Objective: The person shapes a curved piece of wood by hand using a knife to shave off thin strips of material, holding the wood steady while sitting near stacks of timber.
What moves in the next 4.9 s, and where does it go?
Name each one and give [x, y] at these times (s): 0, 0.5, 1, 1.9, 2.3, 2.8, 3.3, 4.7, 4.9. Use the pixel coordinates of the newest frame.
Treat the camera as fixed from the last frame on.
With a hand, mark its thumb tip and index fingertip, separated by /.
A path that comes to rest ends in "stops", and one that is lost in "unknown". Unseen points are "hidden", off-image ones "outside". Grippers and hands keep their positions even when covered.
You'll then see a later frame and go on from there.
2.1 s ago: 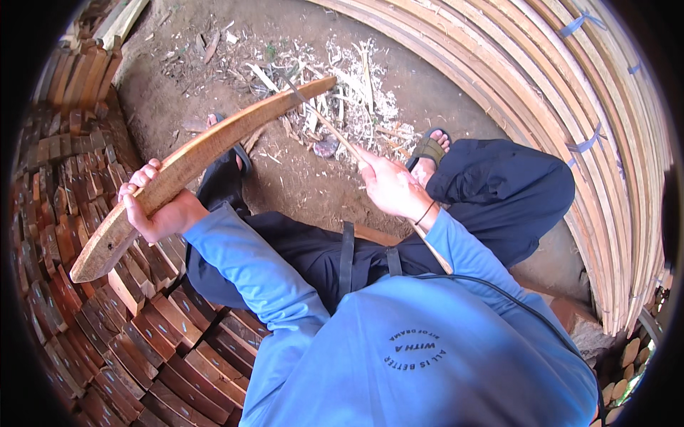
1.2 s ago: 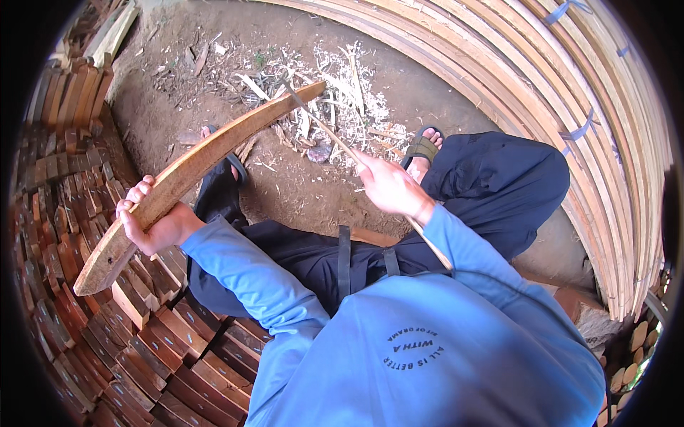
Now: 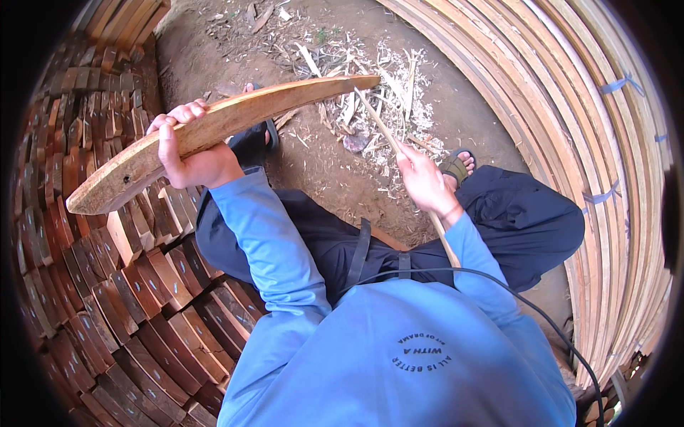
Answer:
curved tapered piece of wood: [220, 121] [218, 121] [217, 122] [225, 118] [222, 116] [226, 110] stops

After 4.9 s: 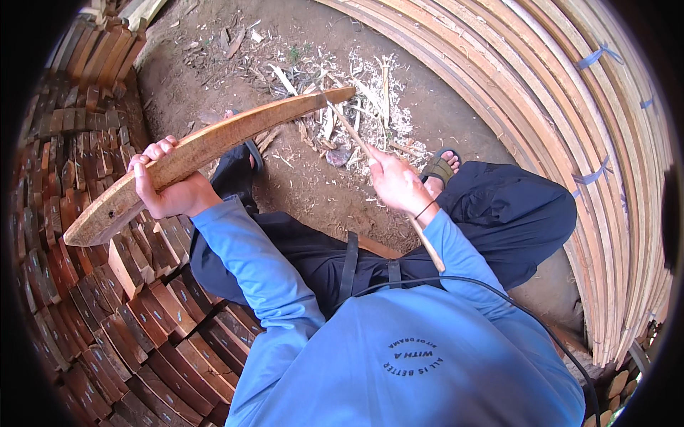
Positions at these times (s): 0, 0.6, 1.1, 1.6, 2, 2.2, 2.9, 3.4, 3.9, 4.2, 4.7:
knife with long wooden handle: [379, 165] [381, 159] [382, 165] [387, 171] [386, 179] [386, 171] [386, 173] [383, 172] [380, 161] [384, 160] [387, 160]
right hand: [374, 164]/[368, 147] [378, 163]/[373, 148] [377, 160]/[372, 144] [382, 162]/[375, 150] [383, 169]/[375, 152] [383, 172]/[375, 158] [382, 172]/[375, 156] [379, 168]/[371, 151] [373, 161]/[366, 144] [378, 159]/[371, 145] [381, 151]/[373, 137]

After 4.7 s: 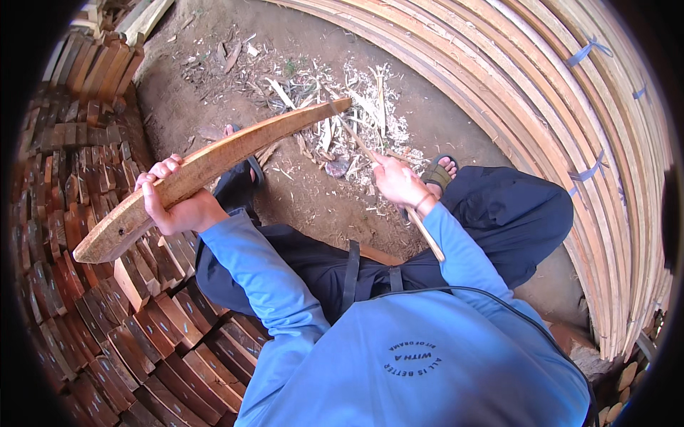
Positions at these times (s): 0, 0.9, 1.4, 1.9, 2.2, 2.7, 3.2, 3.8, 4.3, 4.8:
curved tapered piece of wood: [210, 162] [207, 164] [201, 171] [199, 174] [200, 170] [202, 162] [188, 166] [190, 159] [193, 164] [198, 161]
knife with long wooden handle: [384, 170] [388, 170] [377, 184] [381, 181] [370, 166] [384, 181] [371, 171] [373, 167] [382, 163] [385, 189]
left hand: [144, 188]/[151, 179] [144, 188]/[150, 180] [147, 188]/[154, 181] [147, 192]/[155, 185] [143, 188]/[153, 183] [142, 173]/[147, 166] [158, 164]/[145, 163] [161, 157]/[149, 162] [153, 169]/[148, 174] [149, 167]/[145, 172]
right hand: [377, 161]/[369, 148] [387, 179]/[396, 161] [378, 200]/[379, 196] [381, 192]/[381, 198] [371, 173]/[372, 179] [391, 198]/[394, 205] [371, 181]/[374, 189] [372, 175]/[374, 183] [386, 173]/[387, 181] [387, 206]/[390, 212]

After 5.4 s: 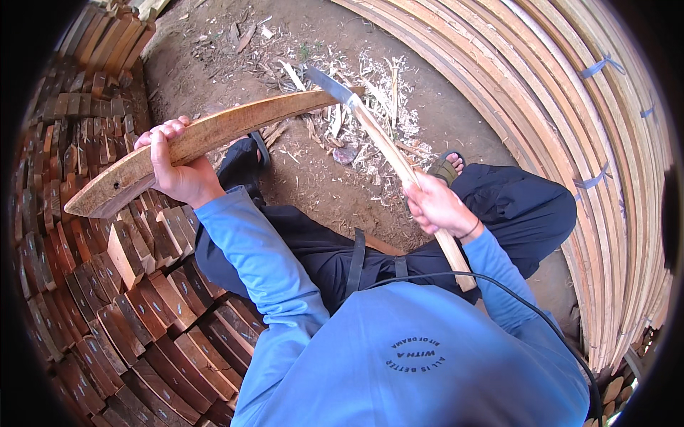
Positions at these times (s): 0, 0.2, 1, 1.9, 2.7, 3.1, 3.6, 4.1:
knife with long wooden handle: [402, 170] [398, 174] [364, 153] [380, 155] [377, 153] [404, 170] [388, 140] [382, 160]
right hand: [405, 184]/[406, 193] [401, 194]/[404, 201] [365, 157]/[364, 164] [380, 163]/[383, 169] [377, 164]/[378, 170] [404, 186]/[405, 194] [387, 155]/[389, 163] [381, 167]/[384, 177]

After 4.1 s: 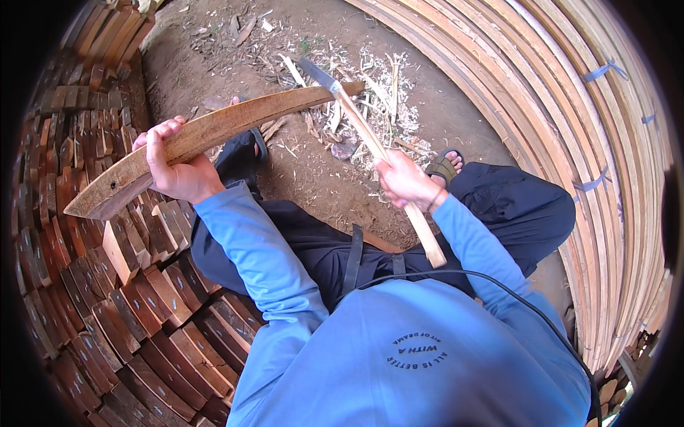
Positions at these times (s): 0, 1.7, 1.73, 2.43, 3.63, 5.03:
curved tapered piece of wood: [211, 130] [216, 130] [216, 130] [220, 129] [213, 130] [195, 142]
knife with long wooden handle: [381, 156] [406, 170] [406, 170] [404, 179] [393, 154] [406, 144]
right hand: [380, 164]/[382, 173] [409, 186]/[410, 196] [410, 187]/[410, 197] [407, 203]/[408, 207] [391, 167]/[392, 172] [426, 163]/[415, 178]

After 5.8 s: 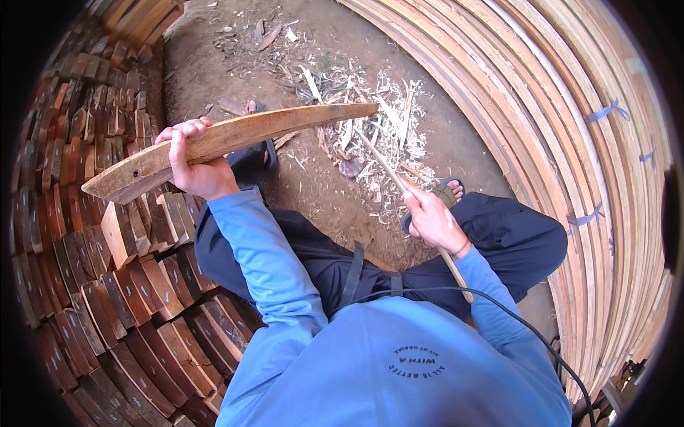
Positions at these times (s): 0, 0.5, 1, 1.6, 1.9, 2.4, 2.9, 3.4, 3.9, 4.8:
right hand: [409, 199]/[401, 181] [405, 190]/[396, 171] [403, 182]/[397, 166] [398, 181]/[389, 162] [395, 183]/[386, 164] [406, 185]/[397, 167] [408, 180]/[399, 164] [406, 185]/[393, 169] [401, 184]/[390, 166] [404, 180]/[396, 164]

